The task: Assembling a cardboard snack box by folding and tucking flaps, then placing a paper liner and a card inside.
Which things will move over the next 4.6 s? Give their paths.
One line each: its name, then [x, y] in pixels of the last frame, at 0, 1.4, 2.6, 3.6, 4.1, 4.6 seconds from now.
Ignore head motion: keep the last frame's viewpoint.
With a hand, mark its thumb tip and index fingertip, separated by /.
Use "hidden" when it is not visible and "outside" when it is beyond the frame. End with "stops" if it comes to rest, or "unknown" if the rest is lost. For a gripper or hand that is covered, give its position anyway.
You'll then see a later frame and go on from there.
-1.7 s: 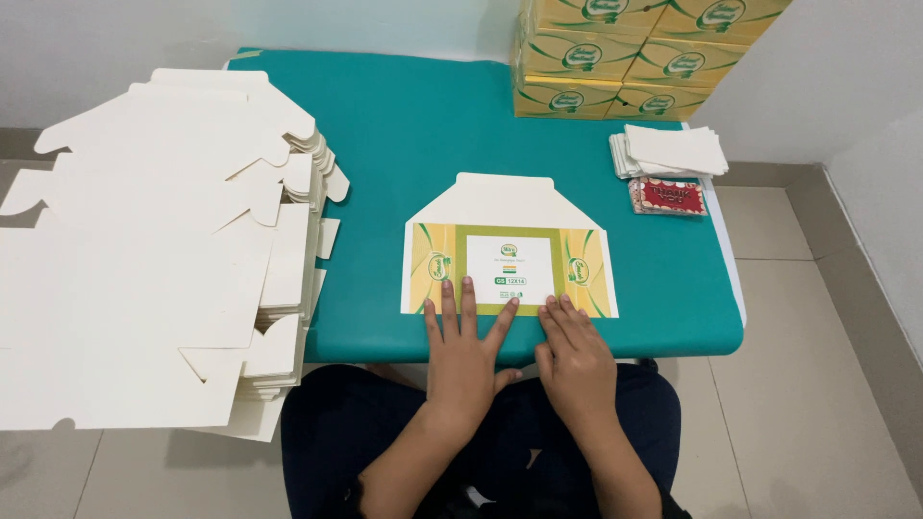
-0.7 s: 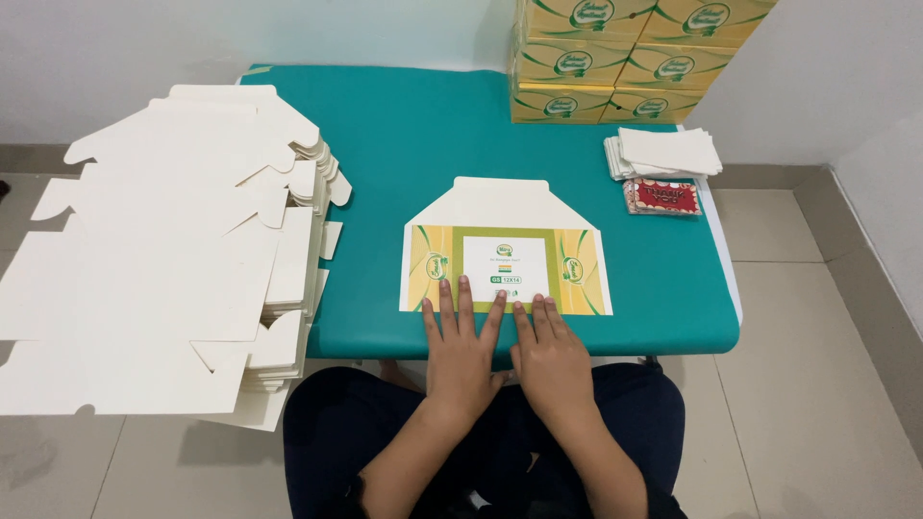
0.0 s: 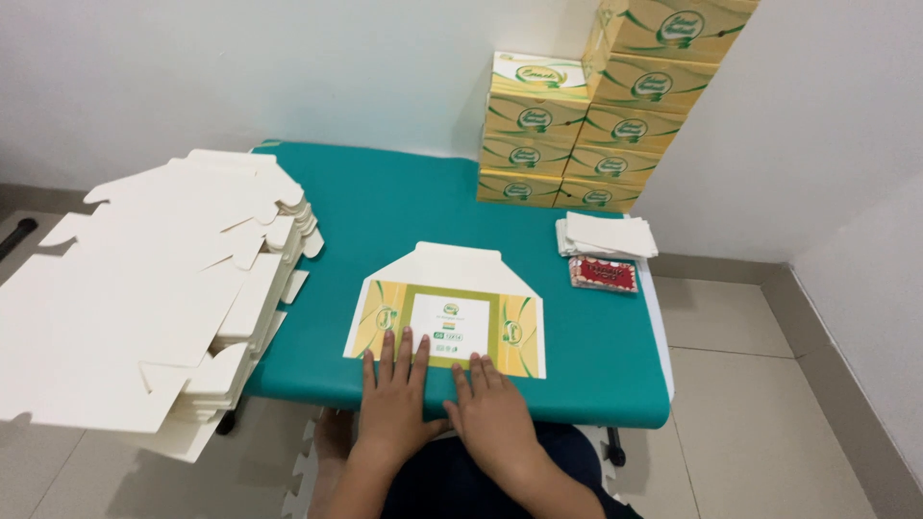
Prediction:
yellow and white cardboard snack box blank: [448, 316] [454, 304] [458, 297] stops
left hand: [452, 420]/[421, 338] [381, 333]/[335, 292] [405, 306]/[368, 273] [457, 430]/[429, 341] [462, 433]/[453, 355] [423, 396]/[422, 355]
right hand: [445, 405]/[461, 366] [477, 403]/[493, 352] [526, 315]/[546, 294] [448, 372]/[446, 347] [454, 373]/[455, 353] [502, 375]/[499, 357]

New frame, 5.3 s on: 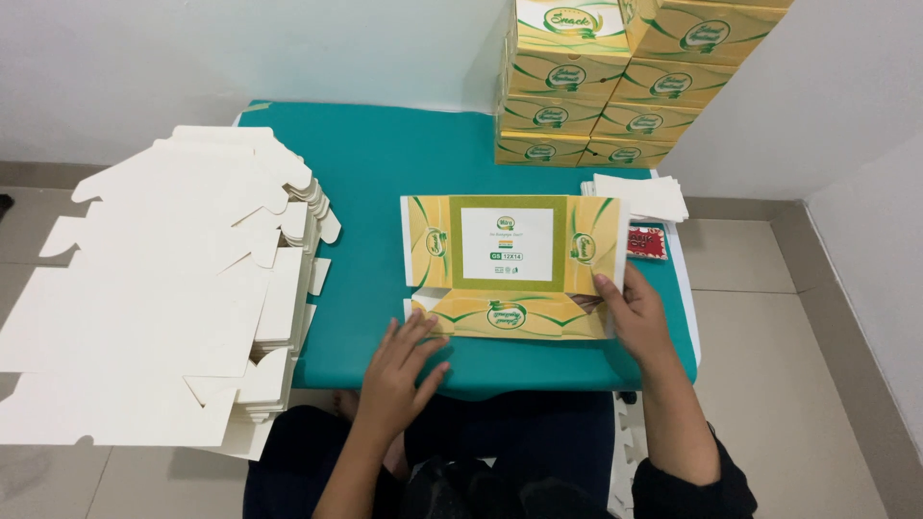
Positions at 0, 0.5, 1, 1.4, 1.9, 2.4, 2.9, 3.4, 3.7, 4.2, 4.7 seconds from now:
yellow and white cardboard snack box blank: [511, 265] [477, 306] [468, 290] [468, 286] [460, 282] [459, 285] [460, 285] [463, 282] stops
left hand: [447, 366]/[444, 340] [336, 350]/[338, 330] [327, 353]/[351, 320] [338, 337]/[342, 315] [340, 326]/[340, 317] [363, 352]/[358, 328] [370, 363]/[358, 321] [366, 357]/[360, 324] [364, 352]/[357, 324] [397, 347]/[380, 323] [394, 347]/[379, 330]
right hand: [600, 282]/[597, 263] [470, 385]/[452, 357] [451, 365]/[456, 329] [419, 398]/[437, 332] [405, 394]/[416, 339] [364, 375]/[362, 337] [394, 396]/[383, 355] [445, 382]/[441, 337] [450, 372]/[440, 336] [457, 299]/[468, 279] [405, 341]/[405, 319]

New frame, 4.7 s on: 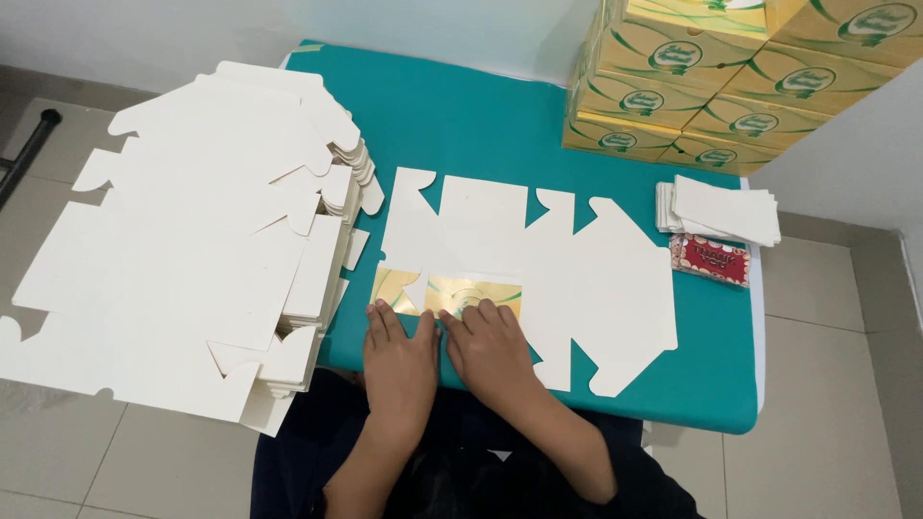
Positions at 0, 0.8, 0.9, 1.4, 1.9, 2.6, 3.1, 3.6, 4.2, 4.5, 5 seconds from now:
left hand: [435, 333]/[421, 312] [445, 336]/[421, 308] [445, 337]/[421, 306] [527, 385]/[506, 331] [552, 386]/[513, 321] [549, 400]/[518, 322] [553, 397]/[521, 321] [565, 399]/[536, 321] [580, 431]/[560, 342] [589, 425]/[572, 340] [587, 424]/[570, 343]
right hand: [450, 332]/[453, 308] [531, 349]/[529, 324] [524, 352]/[529, 323] [544, 386]/[556, 336] [579, 341]/[583, 319] [540, 345]/[537, 326] [583, 353]/[584, 330] [583, 392]/[596, 342] [617, 386]/[615, 353] [614, 344]/[636, 319] [619, 367]/[618, 360]

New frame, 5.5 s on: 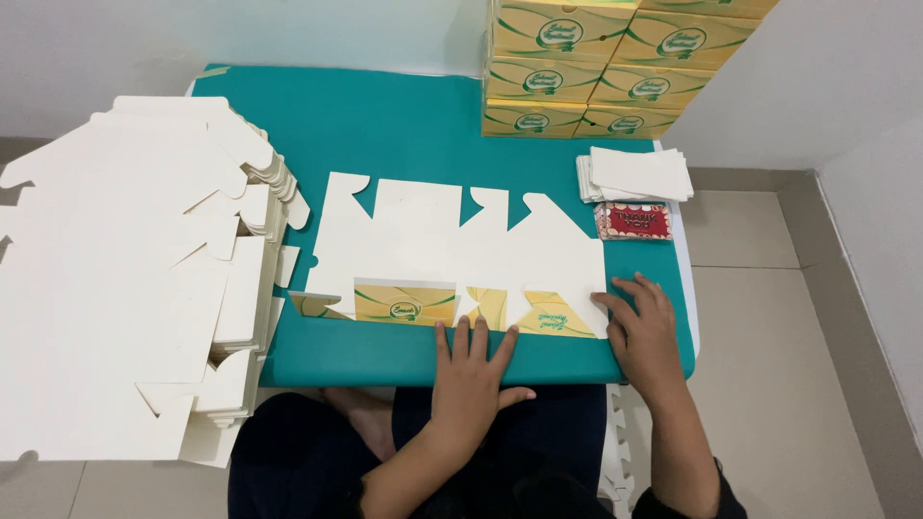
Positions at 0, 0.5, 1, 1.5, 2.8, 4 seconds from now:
yellow and white cardboard snack box blank: [459, 268] [459, 269] [466, 262] [438, 244] [441, 237] [429, 305]
left hand: [537, 392]/[511, 325] [532, 402]/[511, 327] [489, 376]/[450, 312] [414, 390]/[415, 373] [419, 367]/[416, 363] [407, 458]/[405, 444]
right hand: [614, 324]/[600, 301] [611, 331]/[602, 314] [524, 403]/[520, 396] [432, 380]/[426, 368] [454, 376]/[447, 350] [474, 344]/[455, 320]

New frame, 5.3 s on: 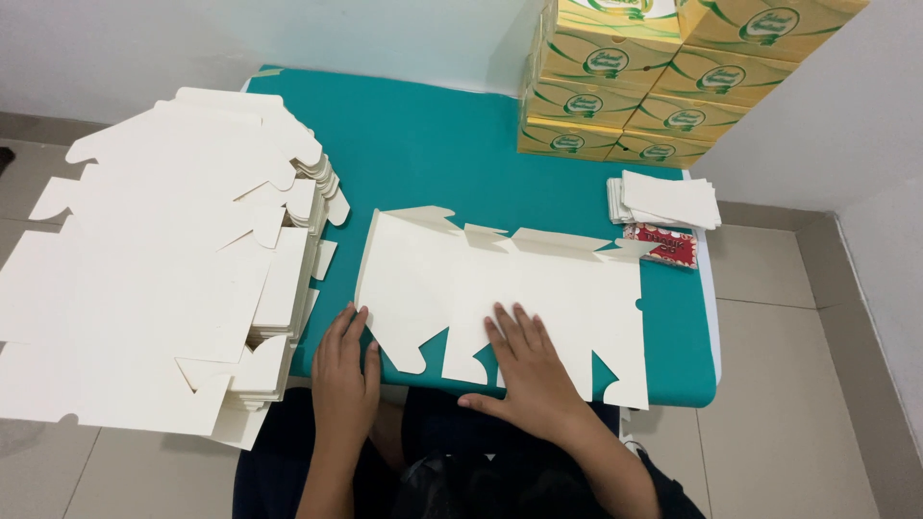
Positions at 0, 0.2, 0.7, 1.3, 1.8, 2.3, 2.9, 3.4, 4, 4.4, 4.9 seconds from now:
left hand: [374, 348]/[363, 312] [366, 342]/[352, 305] [350, 332]/[347, 292] [369, 308]/[357, 295] [378, 331]/[372, 305] [382, 332]/[367, 310] [417, 352]/[389, 331] [434, 358]/[436, 321] [431, 354]/[442, 323] [443, 357]/[452, 321] [453, 354]/[447, 323]
right hand: [457, 397]/[487, 318] [426, 387]/[434, 317] [410, 380]/[416, 314] [412, 309]/[423, 272] [388, 328]/[377, 303] [427, 367]/[415, 334] [493, 325]/[497, 287] [484, 354]/[480, 309] [487, 350]/[487, 302] [489, 324]/[497, 304] [479, 370]/[476, 337]

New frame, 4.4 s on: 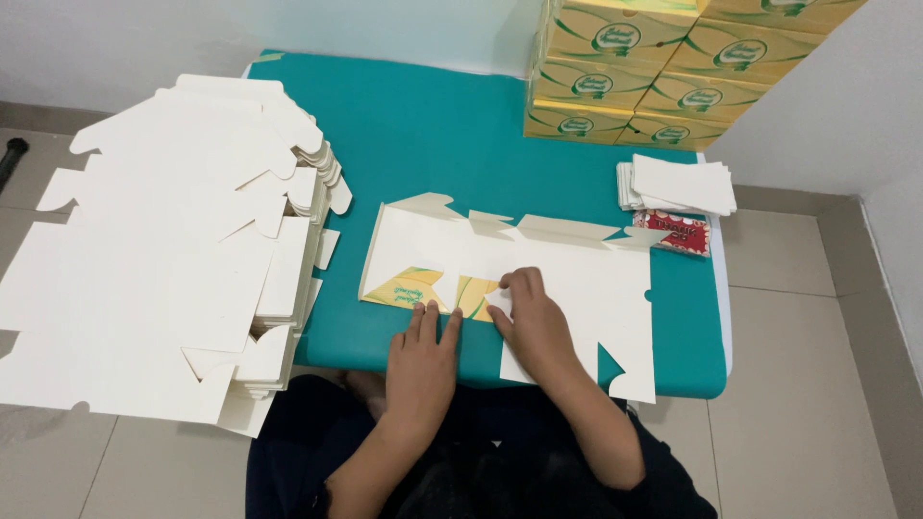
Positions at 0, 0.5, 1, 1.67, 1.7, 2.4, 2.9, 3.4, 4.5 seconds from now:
yellow and white cardboard snack box blank: [508, 283] [508, 281] [495, 284] [498, 280] [498, 281] [494, 279] [493, 281] [498, 281] [501, 228]
left hand: [448, 345]/[456, 309] [458, 343]/[452, 312] [459, 358]/[437, 327] [509, 380]/[496, 327] [511, 381]/[496, 327] [530, 391]/[508, 338] [595, 400]/[592, 342] [583, 385]/[583, 342] [564, 264]/[572, 257]
right hand: [494, 312]/[501, 292] [484, 358]/[481, 325] [557, 354]/[552, 326] [511, 351]/[508, 327] [513, 351]/[511, 328] [612, 399]/[616, 340] [609, 344]/[648, 302] [637, 353]/[647, 334] [613, 271]/[613, 260]

